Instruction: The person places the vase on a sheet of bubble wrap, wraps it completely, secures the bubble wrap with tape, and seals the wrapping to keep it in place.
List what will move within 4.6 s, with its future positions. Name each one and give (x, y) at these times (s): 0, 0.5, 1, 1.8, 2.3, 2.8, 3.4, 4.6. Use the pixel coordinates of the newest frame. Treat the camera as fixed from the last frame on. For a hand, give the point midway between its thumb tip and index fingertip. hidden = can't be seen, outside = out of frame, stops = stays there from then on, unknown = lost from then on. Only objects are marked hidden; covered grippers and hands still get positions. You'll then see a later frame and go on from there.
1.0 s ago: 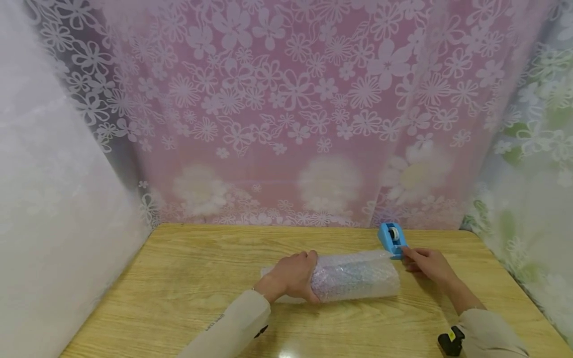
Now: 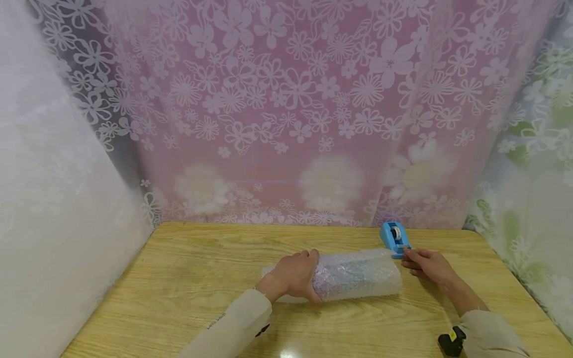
strip of clear tape: hidden (404, 249) (403, 249) (402, 258) (403, 258) (404, 259) (392, 252) (326, 267)
right hand: (408, 252) (408, 253) (408, 253) (408, 257) (413, 258) (416, 257) (404, 251) (338, 264)

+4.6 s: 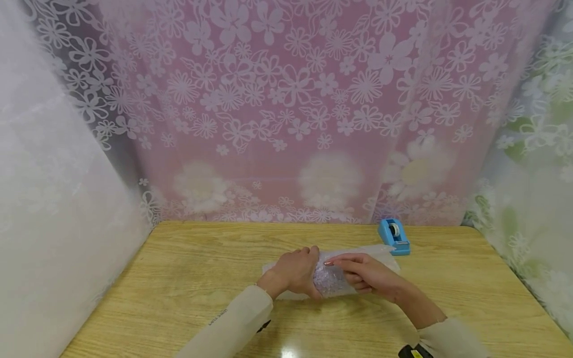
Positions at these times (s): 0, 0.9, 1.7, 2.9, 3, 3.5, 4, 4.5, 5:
right hand: (337, 261) (331, 268) (328, 269) (329, 271) (329, 270) (330, 264) stops

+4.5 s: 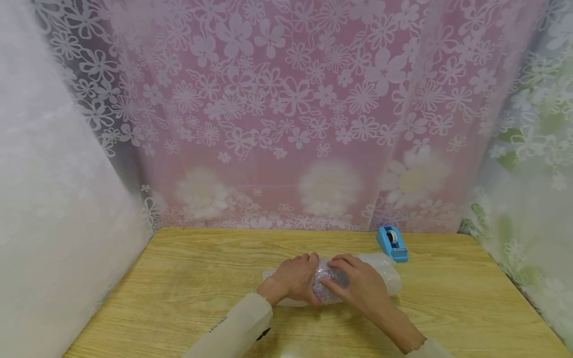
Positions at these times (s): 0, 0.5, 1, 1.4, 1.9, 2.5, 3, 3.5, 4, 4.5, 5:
left hand: (325, 284) (325, 287) (324, 286) (325, 287) (324, 286) (327, 287) (327, 287) (332, 273) (328, 268) (325, 265) (321, 265)
right hand: (330, 274) (330, 271) (329, 269) (330, 267) (331, 264) (332, 264) (333, 264) (347, 258) (359, 298) (350, 288) (344, 275)

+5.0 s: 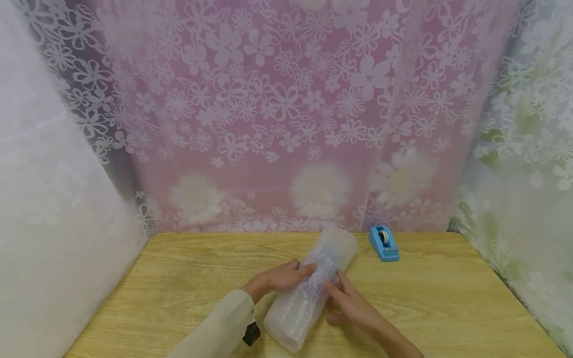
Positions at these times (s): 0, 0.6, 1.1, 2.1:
bubble-wrapped vase: (315, 283) (314, 282) (316, 278) (315, 269)
left hand: (314, 266) (311, 262) (313, 258) (310, 251)
right hand: (337, 275) (332, 265) (332, 257) (328, 249)

